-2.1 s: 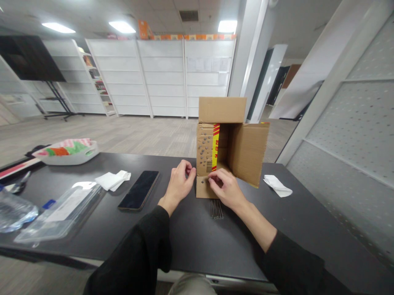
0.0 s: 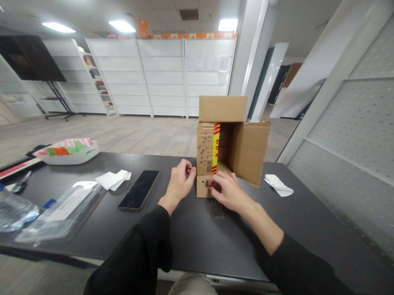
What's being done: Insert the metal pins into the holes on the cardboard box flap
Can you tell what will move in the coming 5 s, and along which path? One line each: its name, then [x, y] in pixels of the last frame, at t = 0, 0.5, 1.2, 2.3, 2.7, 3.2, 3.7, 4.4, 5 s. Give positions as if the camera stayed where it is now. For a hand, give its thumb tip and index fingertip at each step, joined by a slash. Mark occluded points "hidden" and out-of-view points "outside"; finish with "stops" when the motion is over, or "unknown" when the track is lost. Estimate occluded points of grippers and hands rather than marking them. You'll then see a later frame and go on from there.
thin metal pin: [211, 208] [211, 208] [207, 210] hidden hidden [196, 191] [212, 174] [214, 175] [210, 177]
right hand: [213, 188]/[210, 188] [214, 200]/[211, 194] [209, 202]/[208, 199] [201, 210]/[200, 212] [202, 207]/[198, 209] [200, 195]/[192, 194] [215, 178]/[212, 177] [217, 175]/[215, 175] [214, 180]/[211, 181]

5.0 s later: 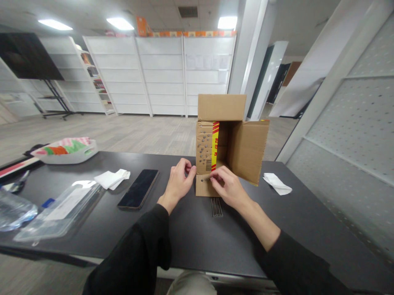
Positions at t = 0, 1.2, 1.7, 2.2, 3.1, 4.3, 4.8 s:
thin metal pin: [212, 207] [212, 207] [212, 207] [212, 207] [212, 207] [201, 208] [201, 208]
right hand: [213, 179]/[210, 180] [212, 181]/[208, 180] [212, 180]/[209, 180] [214, 182]/[211, 183] [213, 195]/[210, 194] [206, 205]/[202, 208] [206, 208]/[200, 210]

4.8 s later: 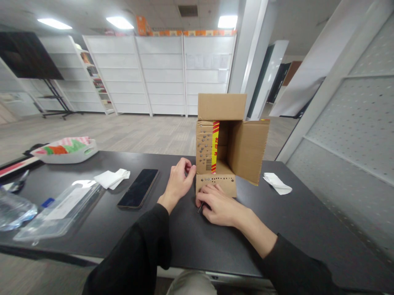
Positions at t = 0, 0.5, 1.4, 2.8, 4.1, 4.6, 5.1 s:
thin metal pin: [201, 207] [204, 197] [211, 178] [214, 174] [211, 177] stops
right hand: [206, 207]/[200, 209] [202, 209]/[201, 213] [214, 183]/[213, 182] [216, 174]/[215, 175] [214, 180]/[212, 181] [216, 181]/[213, 182] [217, 197]/[210, 194]

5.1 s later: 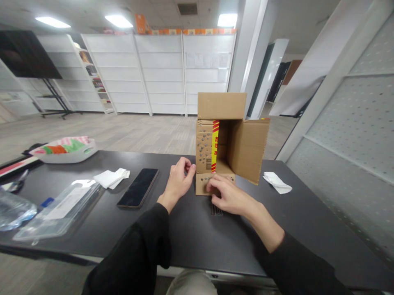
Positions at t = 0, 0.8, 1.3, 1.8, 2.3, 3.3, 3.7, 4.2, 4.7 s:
thin metal pin: [212, 208] [208, 206] [203, 208] [205, 200] [208, 191] [217, 172] [215, 173] [213, 173] [212, 176]
right hand: [217, 196]/[210, 194] [214, 206]/[207, 205] [208, 206]/[206, 210] [207, 206]/[205, 209] [212, 193]/[210, 193] [219, 173]/[216, 172] [219, 174]/[216, 174] [217, 176]/[213, 176] [215, 177]/[210, 179]

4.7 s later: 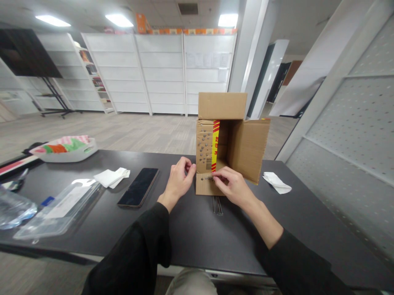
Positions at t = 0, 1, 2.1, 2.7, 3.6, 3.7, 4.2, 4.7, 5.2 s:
thin metal pin: [213, 206] [213, 206] [212, 205] [208, 206] [202, 207] [202, 207] [201, 206] [212, 181] [219, 170]
right hand: [215, 177]/[210, 179] [218, 180]/[215, 180] [218, 200]/[209, 201] [214, 204]/[206, 206] [207, 205]/[203, 207] [207, 206]/[203, 208] [207, 205]/[203, 207] [215, 185]/[214, 186] [221, 174]/[219, 168]

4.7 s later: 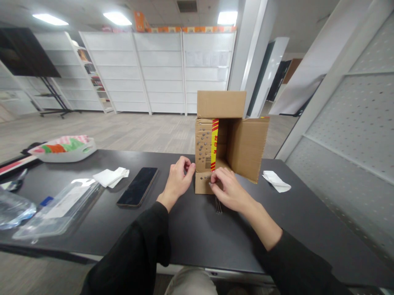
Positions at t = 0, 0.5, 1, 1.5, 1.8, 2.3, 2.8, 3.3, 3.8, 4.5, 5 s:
thin metal pin: [211, 180] [218, 169] [218, 170] [216, 171] [215, 172] [214, 172] [213, 175] [214, 176] [214, 176] [214, 178] hidden
right hand: [215, 184]/[214, 185] [220, 172]/[218, 167] [221, 171]/[219, 170] [219, 172]/[218, 172] [219, 172]/[216, 173] [217, 175]/[213, 175] [217, 178]/[212, 176] [218, 178]/[213, 177] [219, 178]/[214, 177] [219, 182]/[215, 182] [218, 196]/[213, 196]

